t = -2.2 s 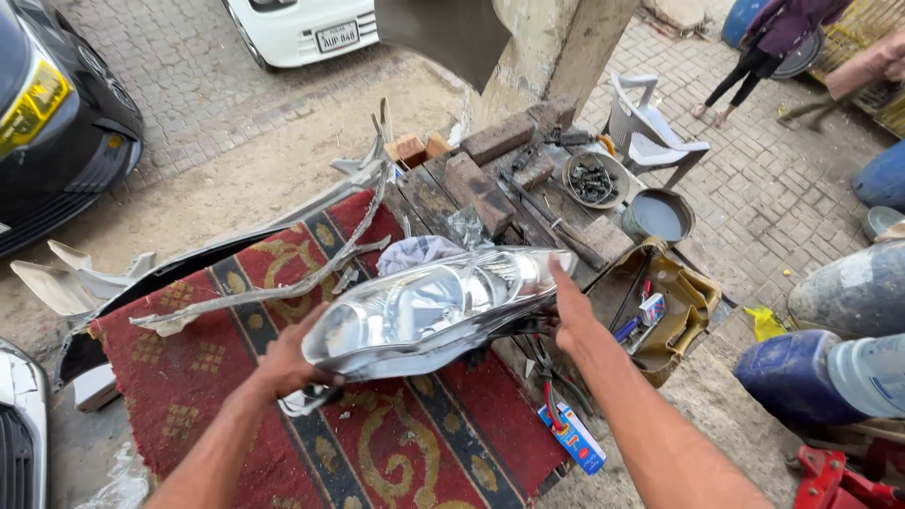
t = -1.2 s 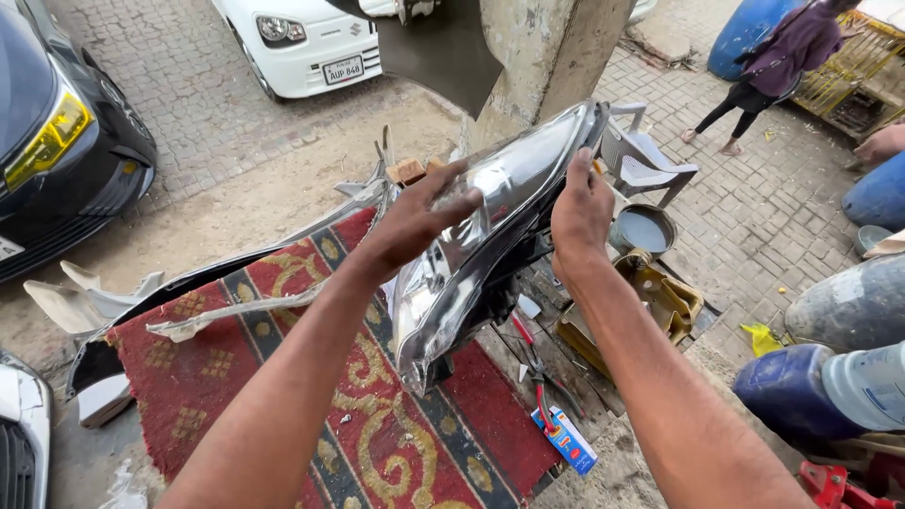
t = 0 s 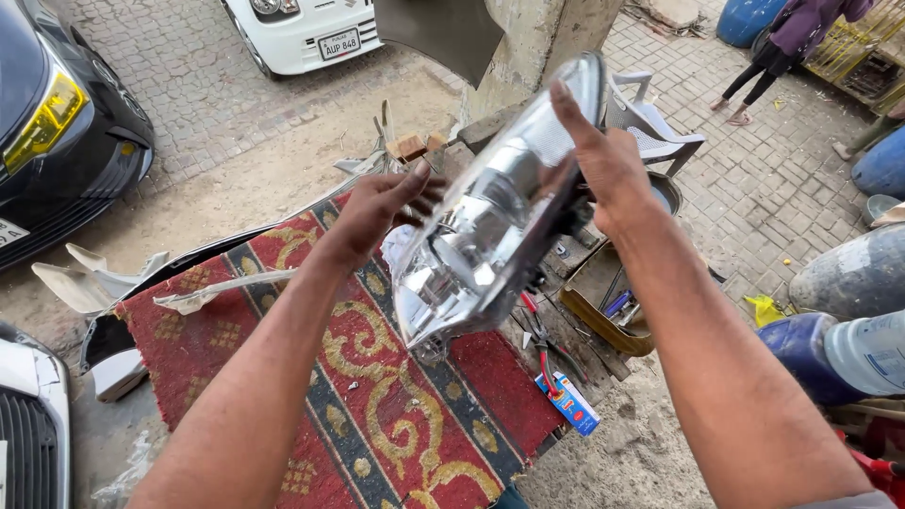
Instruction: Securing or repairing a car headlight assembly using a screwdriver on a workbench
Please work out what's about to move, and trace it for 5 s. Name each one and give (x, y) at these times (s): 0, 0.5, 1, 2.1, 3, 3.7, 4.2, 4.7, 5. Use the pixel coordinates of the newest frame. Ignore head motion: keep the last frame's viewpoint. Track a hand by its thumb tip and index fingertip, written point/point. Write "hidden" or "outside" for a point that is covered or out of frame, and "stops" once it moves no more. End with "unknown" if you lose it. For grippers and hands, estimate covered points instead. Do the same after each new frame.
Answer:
car headlight assembly: (498, 215) (545, 258) (554, 281) (431, 309) (429, 289) (425, 279) (428, 276) (426, 275) (418, 274)
left hand: (423, 173)/(444, 192) (408, 280)/(406, 303) (416, 269)/(403, 271) (314, 324)/(306, 314) (288, 327)/(283, 318) (280, 305)/(275, 294) (279, 293)/(274, 275) (268, 303)/(263, 285) (259, 306)/(253, 288)
right hand: (557, 96)/(552, 139) (650, 125)/(646, 154) (708, 182)/(666, 195) (546, 230)/(550, 258) (576, 244)/(561, 265) (582, 244)/(567, 267) (583, 233)/(574, 263) (586, 220)/(565, 251) (577, 222)/(558, 249)

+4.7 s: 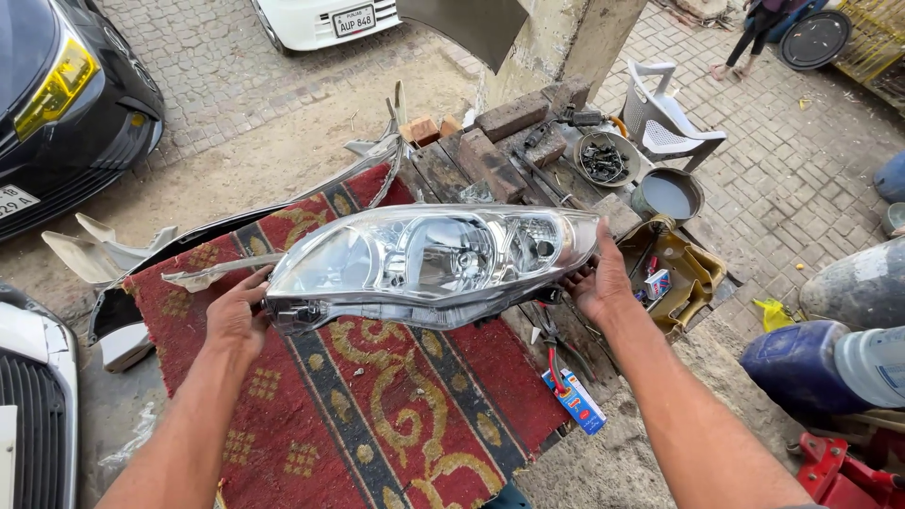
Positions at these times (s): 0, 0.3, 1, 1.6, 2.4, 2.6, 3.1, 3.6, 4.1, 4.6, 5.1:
car headlight assembly: (431, 264) (424, 263) (433, 271) (442, 279) (453, 276) (453, 275) (481, 260) (521, 179) (462, 203) (432, 191) (431, 230)
left hand: (271, 285)/(266, 267) (261, 288)/(256, 269) (266, 283)/(262, 268) (282, 285)/(276, 275) (307, 269)/(296, 263) (304, 264)/(294, 259) (341, 265)/(331, 268) (404, 223)/(406, 239) (531, 155)/(479, 92) (434, 105)/(403, 64) (298, 183)/(297, 138)
right hand: (600, 217)/(575, 247) (589, 218)/(567, 244) (595, 227)/(577, 242) (595, 223)/(578, 239) (600, 230)/(585, 245) (599, 226)/(585, 243) (632, 173)/(600, 190) (599, 63)/(600, 73) (560, 90)/(496, 118) (575, 226)/(557, 248) (611, 260)/(590, 278)

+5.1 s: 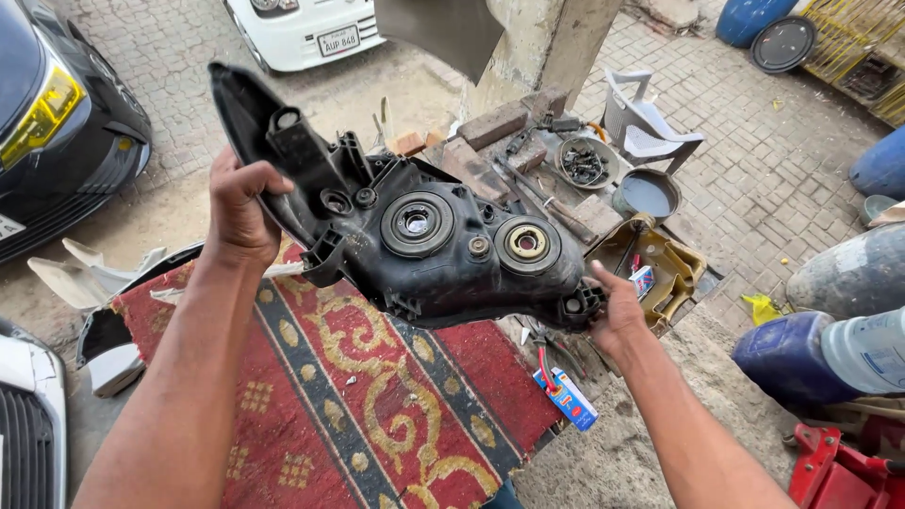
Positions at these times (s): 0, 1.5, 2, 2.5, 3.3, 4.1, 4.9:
car headlight assembly: (417, 233) (423, 256) (435, 266) (446, 277) (435, 259) (461, 286) (469, 261)
left hand: (285, 191)/(283, 149) (251, 209)/(242, 231) (253, 167)/(256, 190) (268, 152)/(292, 172) (409, 165)/(382, 167) (465, 225)/(469, 199) (308, 248)/(323, 266)
right hand: (595, 257)/(576, 276) (611, 256)/(594, 270) (549, 252)/(525, 274) (524, 300)/(498, 292) (469, 328)/(458, 316) (567, 154)/(557, 170) (583, 179)/(589, 190)

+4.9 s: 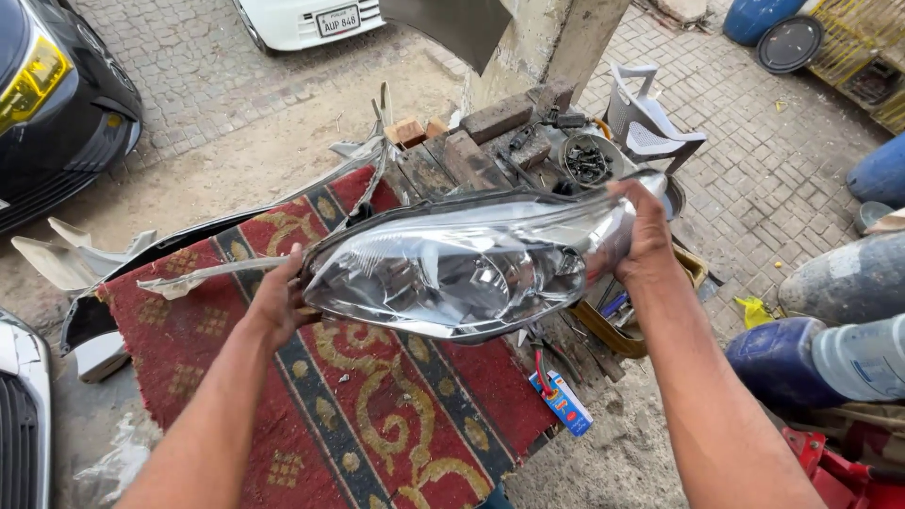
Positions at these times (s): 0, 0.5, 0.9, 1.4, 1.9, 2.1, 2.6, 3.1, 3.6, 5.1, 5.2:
car headlight assembly: (470, 266) (429, 278) (397, 306) (403, 317) stops
left hand: (302, 246)/(317, 263) (279, 268)/(268, 265) (254, 303)/(249, 302) (282, 319)/(265, 319) (292, 311)/(267, 314) (279, 313)/(259, 314) (285, 309)/(263, 314) stops
right hand: (593, 187)/(598, 197) (566, 214)/(562, 235) (522, 253)/(525, 269) (515, 272)/(541, 283) (500, 270)/(538, 285) (492, 291)/(524, 293) (483, 304)/(524, 288) (494, 294)/(536, 281) (495, 296)/(537, 286) (491, 295)/(521, 289) (489, 294)/(531, 285)

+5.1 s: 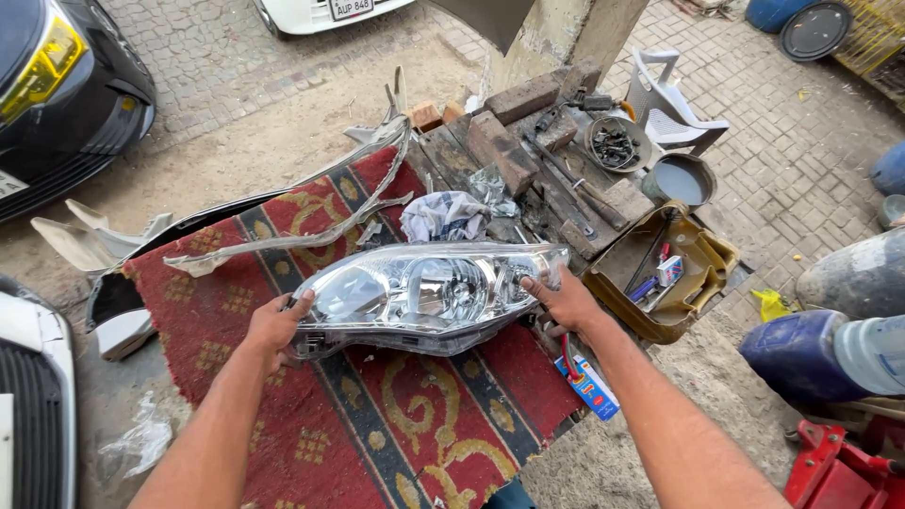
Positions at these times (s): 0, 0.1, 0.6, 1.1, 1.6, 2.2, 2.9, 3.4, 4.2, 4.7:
car headlight assembly: (427, 297) (429, 295) (432, 296) (430, 295) (432, 296) (431, 297) (434, 292) (441, 254) (446, 247) (446, 247)
left hand: (309, 290)/(290, 297) (311, 290)/(292, 297) (310, 290)/(291, 296) (310, 290)/(292, 296) (312, 289)/(291, 294) (303, 294)/(286, 298) (308, 306)/(292, 301) (292, 274)/(280, 277) (284, 263)/(272, 275) (284, 268)/(275, 278)
right hand: (521, 274)/(549, 271) (520, 274)/(560, 266) (521, 273)/(562, 265) (522, 272)/(561, 266) (523, 274)/(563, 266) (527, 279)/(564, 282) (564, 254)/(561, 279) (594, 230)/(581, 252) (602, 208)/(568, 250) (602, 209)/(573, 253)

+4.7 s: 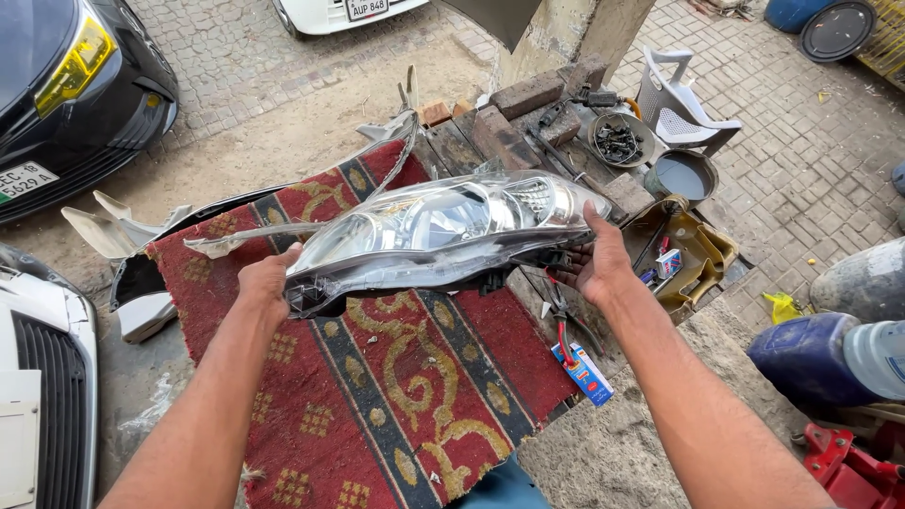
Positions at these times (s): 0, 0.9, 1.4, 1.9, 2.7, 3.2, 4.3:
left hand: (293, 253)/(285, 263) (268, 230)/(278, 237) (287, 236)/(289, 245) (292, 231)/(288, 228) (299, 231)/(292, 227) (302, 232)/(293, 230) (265, 231)/(270, 232)
right hand: (591, 197)/(565, 241) (616, 197)/(576, 235) (614, 197)/(576, 231) (609, 183)/(581, 208) (609, 191)/(581, 217) (609, 190)/(585, 221) (583, 192)/(572, 216)

